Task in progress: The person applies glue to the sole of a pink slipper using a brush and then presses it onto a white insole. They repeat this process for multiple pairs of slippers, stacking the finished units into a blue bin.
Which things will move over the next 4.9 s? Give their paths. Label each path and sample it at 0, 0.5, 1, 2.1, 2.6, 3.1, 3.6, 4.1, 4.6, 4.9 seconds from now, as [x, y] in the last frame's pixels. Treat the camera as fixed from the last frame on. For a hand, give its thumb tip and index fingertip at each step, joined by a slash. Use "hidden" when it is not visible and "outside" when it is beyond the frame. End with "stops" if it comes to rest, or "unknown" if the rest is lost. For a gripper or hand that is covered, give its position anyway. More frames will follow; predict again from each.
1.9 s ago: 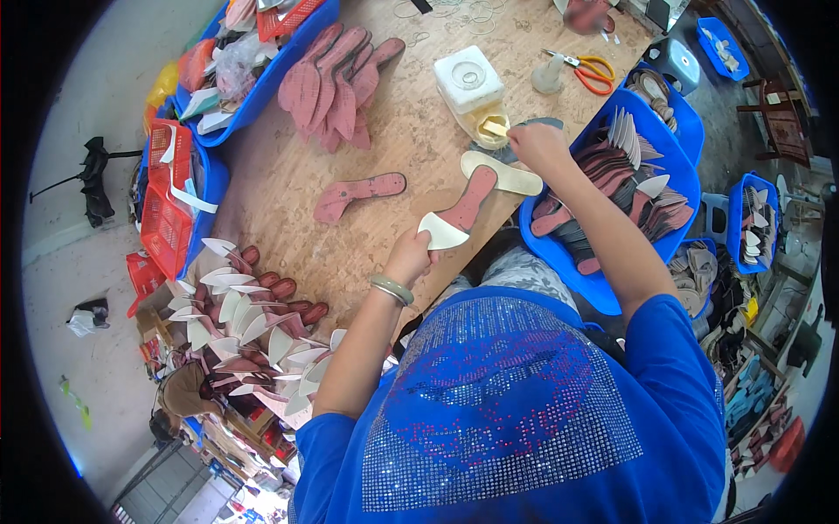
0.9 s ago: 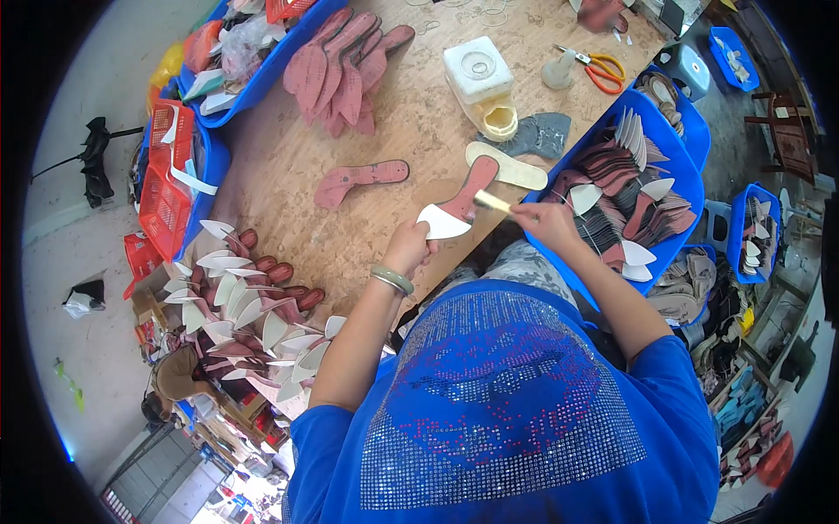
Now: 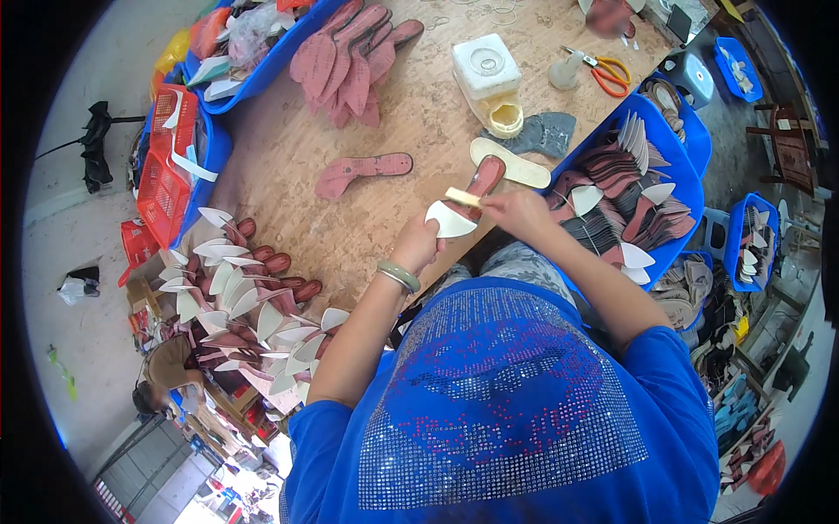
glue brush with pale handle: [467, 199] [498, 166] [496, 189] [434, 175] [496, 147] [519, 155] [546, 165] [514, 118] [509, 186] [494, 190]
pink insole with white toe: [471, 199] [471, 204] [455, 172] [443, 179] [434, 171] [358, 339] [358, 339] [358, 339] hidden hidden
pink insole with white toe: [359, 169] [359, 169] [359, 169] [359, 169] [359, 169] [359, 169] [364, 172] [446, 196] [455, 202] [455, 204]
left hand: [434, 224]/[447, 228] [434, 225]/[447, 227] [414, 213]/[425, 214] [398, 221]/[408, 227] [383, 215]/[393, 210] [306, 105]/[305, 76] [339, 190]/[335, 163] [422, 217]/[428, 208] [438, 225]/[445, 224] [436, 226]/[445, 226]
right hand: [488, 208]/[487, 203] [510, 179]/[509, 174] [521, 207]/[518, 197] [473, 187]/[470, 176] [518, 158]/[517, 152] [542, 174]/[540, 167] [564, 184]/[565, 176] [529, 126]/[531, 127] [535, 203]/[532, 196] [515, 209]/[514, 201]

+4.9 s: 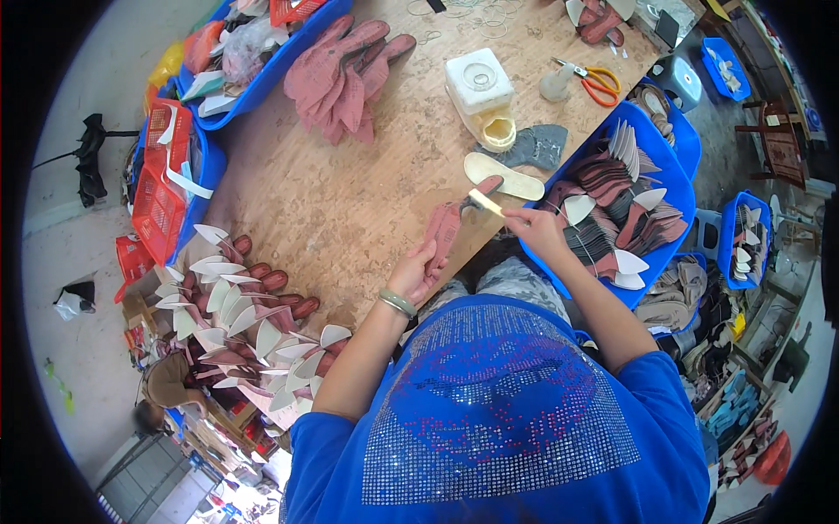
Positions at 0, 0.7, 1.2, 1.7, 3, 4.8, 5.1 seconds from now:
glue brush with pale handle: [489, 204] [484, 195] [496, 185] [479, 206] [488, 236] [512, 173] [494, 216]
pink insole with white toe: [451, 220] [458, 215] [459, 212] [456, 214] [465, 207] stops
left hand: [433, 242]/[442, 242] [430, 235]/[429, 226] [432, 234]/[432, 232] [452, 240]/[441, 228] [433, 234]/[437, 244] stops
right hand: [510, 222]/[509, 215] [504, 208]/[501, 201] [513, 198]/[512, 192] [502, 227]/[498, 218] [512, 246]/[509, 238] [522, 188]/[521, 183] [512, 234]/[511, 228]

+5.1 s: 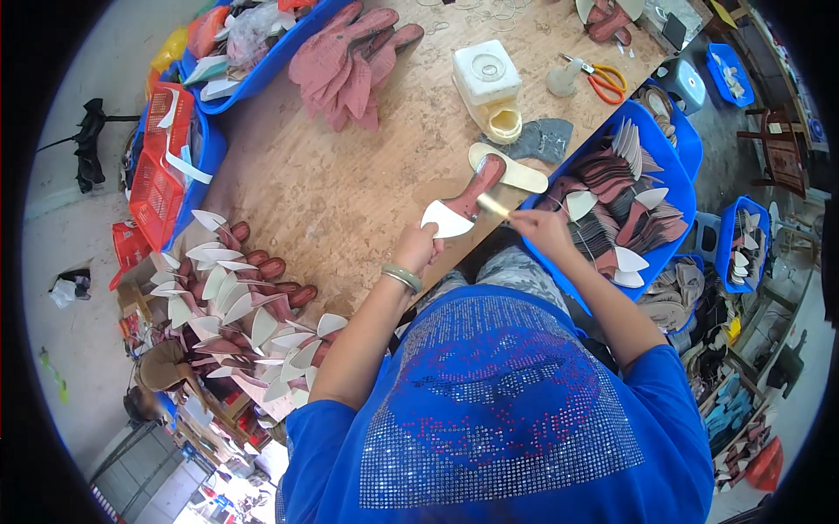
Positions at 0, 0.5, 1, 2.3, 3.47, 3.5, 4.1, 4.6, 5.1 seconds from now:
glue brush with pale handle: [497, 207] [463, 205] [473, 195] [486, 211] [545, 170] [542, 168] [495, 170] [533, 162] [511, 180]
pink insole with white toe: [468, 199] [469, 198] [470, 199] [479, 203] [358, 346] stops
left hand: [438, 224]/[441, 236] [440, 226]/[445, 233] [440, 226]/[445, 234] [436, 236]/[440, 246] [407, 207]/[393, 181] [414, 216]/[401, 189] [426, 265]/[414, 216] stops
right hand: [515, 225]/[514, 219] [483, 218]/[483, 212] [489, 212]/[490, 206] [516, 221]/[508, 220] [564, 194]/[554, 184] [561, 192]/[551, 183] [513, 196]/[501, 189] [548, 189]/[535, 183] [523, 209]/[522, 194]

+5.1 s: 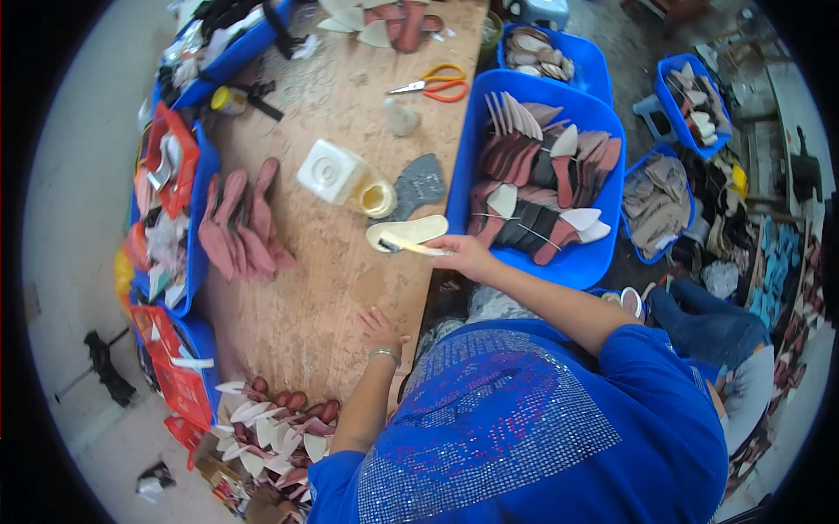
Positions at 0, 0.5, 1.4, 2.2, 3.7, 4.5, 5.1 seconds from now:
glue brush with pale handle: [408, 245] [412, 207] [444, 220] [357, 250] [382, 185] [394, 204] [422, 259]
left hand: [407, 339]/[372, 308] [416, 330]/[378, 300] [394, 299]/[381, 284] [403, 334]/[400, 328] [424, 378]/[415, 374] [379, 336]/[362, 328] [393, 341]/[361, 316]
right hand: [432, 263]/[426, 248] [430, 218]/[431, 210] [453, 240]/[442, 233] [369, 264]/[370, 271] [391, 206]/[396, 217] [397, 237]/[395, 238] [432, 289]/[437, 285]

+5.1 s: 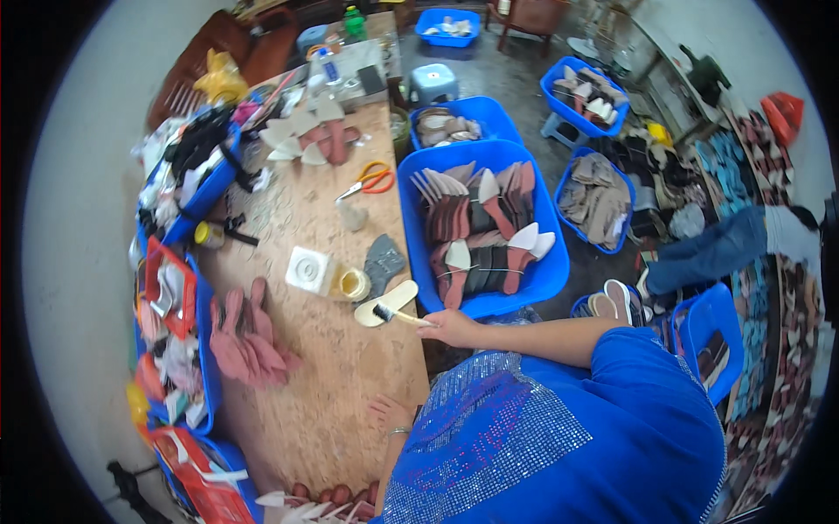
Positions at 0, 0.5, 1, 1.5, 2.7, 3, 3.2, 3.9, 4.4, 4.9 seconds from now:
glue brush with pale handle: [402, 316] [410, 310] [371, 277] [349, 283] [335, 280] stops
left hand: [412, 411]/[375, 398] [404, 409]/[371, 397] [422, 407]/[379, 395] [423, 411]/[380, 396] [424, 410]/[380, 395] [420, 411]/[379, 396] [413, 410]/[377, 398] [453, 325]/[448, 316] [433, 352]/[431, 352] [440, 354]/[433, 353]
right hand: [418, 333]/[422, 332] [421, 325]/[424, 318] [380, 280]/[383, 275] [356, 273]/[355, 270] [421, 333]/[412, 324] [482, 357]/[472, 346] [478, 332]/[472, 320] [548, 304]/[549, 298] [550, 299]/[551, 294] [534, 298]/[536, 293]

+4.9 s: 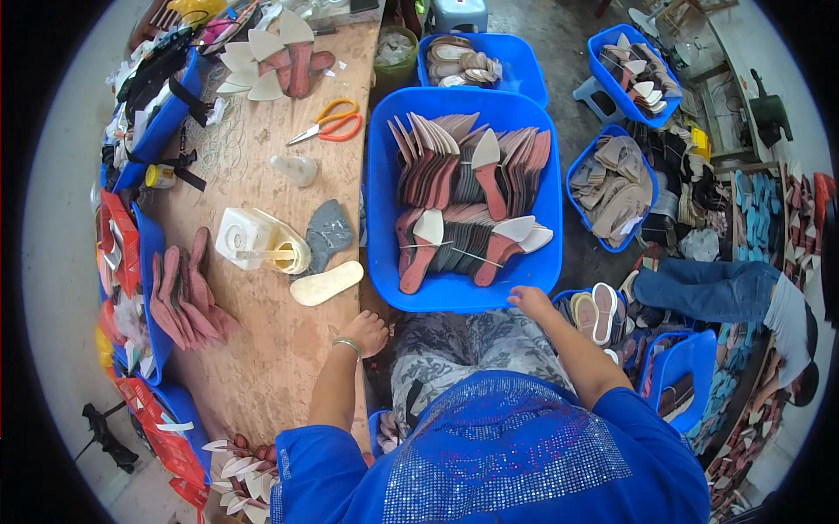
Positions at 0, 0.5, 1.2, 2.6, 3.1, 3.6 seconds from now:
right hand: [509, 300]/[512, 292] [453, 207]/[463, 196] [424, 209]/[445, 198] [529, 254]/[531, 219] [521, 254]/[525, 220] [426, 262]/[430, 265]

